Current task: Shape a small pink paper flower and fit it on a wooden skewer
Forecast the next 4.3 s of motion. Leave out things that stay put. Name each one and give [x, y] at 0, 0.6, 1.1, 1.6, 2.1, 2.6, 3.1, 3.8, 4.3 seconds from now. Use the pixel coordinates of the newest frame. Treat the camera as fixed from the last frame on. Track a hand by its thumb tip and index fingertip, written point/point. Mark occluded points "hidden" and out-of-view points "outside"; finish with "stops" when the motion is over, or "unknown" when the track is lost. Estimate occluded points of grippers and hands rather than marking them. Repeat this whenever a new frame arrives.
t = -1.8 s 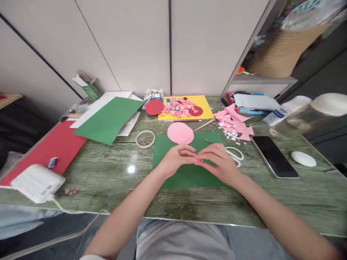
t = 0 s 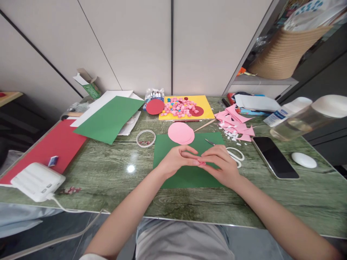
small pink paper flower: [202, 163] [202, 163] [198, 165] [200, 164] [201, 163] [200, 162] [199, 157] [202, 162] [202, 162]
left hand: [199, 164]/[196, 154] [200, 164]/[196, 154] [198, 167]/[196, 159] [199, 166]/[197, 156] [200, 164]/[196, 155] [200, 164]/[196, 155] [200, 160]/[194, 153] [204, 166]/[199, 158] [205, 165]/[201, 160]
right hand: [201, 164]/[199, 161] [201, 163]/[198, 161] [198, 166]/[196, 164] [198, 165]/[197, 163] [199, 162]/[200, 161] [198, 164]/[198, 161] [200, 156]/[195, 151] [200, 162]/[201, 160] [203, 160]/[203, 158]

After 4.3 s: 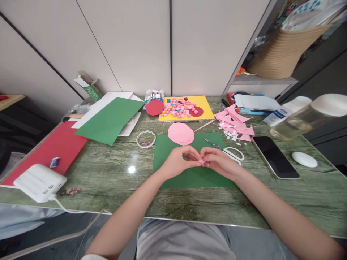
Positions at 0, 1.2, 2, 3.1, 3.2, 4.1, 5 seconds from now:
left hand: [205, 165]/[201, 160] [199, 162]/[195, 155] [199, 162]/[195, 156] [200, 162]/[196, 155] [200, 162]/[196, 155] [202, 167]/[197, 160] [199, 167]/[195, 161]

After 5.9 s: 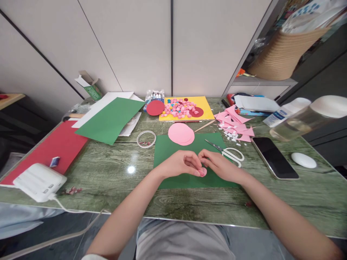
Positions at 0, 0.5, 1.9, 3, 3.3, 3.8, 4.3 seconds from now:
small pink paper flower: [203, 172] [203, 171] [202, 166] [193, 150] [191, 147] [199, 154] [199, 154]
white-handled scissors: [226, 152] [226, 152] [226, 152] [226, 152] [226, 152] [226, 152] [233, 148]
left hand: [203, 176]/[200, 168] [204, 176]/[200, 167] [204, 171]/[199, 163] [195, 153]/[192, 151] [193, 150]/[191, 148] [198, 156]/[195, 153] [198, 157]/[194, 153]
right hand: [201, 159]/[202, 164] [230, 128]/[229, 132] [242, 124]/[237, 133] [218, 139]/[218, 131] [191, 164]/[187, 151] [192, 160]/[187, 150] [204, 148]/[201, 138]

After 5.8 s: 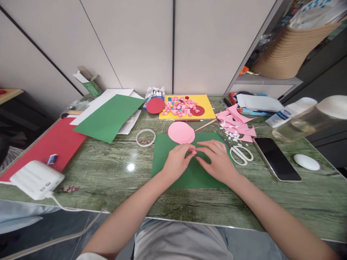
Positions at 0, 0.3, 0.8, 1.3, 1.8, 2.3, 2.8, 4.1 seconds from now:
left hand: [194, 155]/[196, 152] [195, 155]/[197, 152] [196, 156]/[197, 153] [196, 159]/[198, 154] [199, 160]/[200, 154] [201, 159]/[199, 148] [195, 159]/[199, 151] [196, 158]/[201, 153]
right hand: [199, 157]/[195, 151] [199, 157]/[197, 154] [200, 156]/[198, 154] [200, 157]/[199, 156] [202, 159]/[200, 157] stops

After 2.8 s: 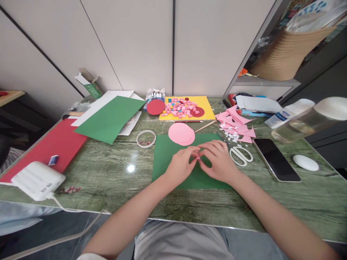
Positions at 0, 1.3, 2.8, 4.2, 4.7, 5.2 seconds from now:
left hand: [195, 160]/[199, 151] [196, 159]/[202, 153] [196, 159]/[201, 154] [197, 157]/[197, 148] [198, 153]/[194, 151] [198, 153]/[194, 152]

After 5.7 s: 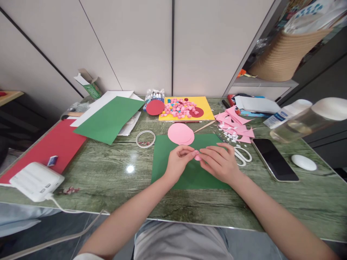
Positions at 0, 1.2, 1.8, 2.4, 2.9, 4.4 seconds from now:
left hand: [197, 153]/[194, 151] [196, 153]/[197, 153] [195, 155]/[195, 157] [194, 152]/[193, 156] [193, 151]/[194, 154] [177, 139]/[176, 137]

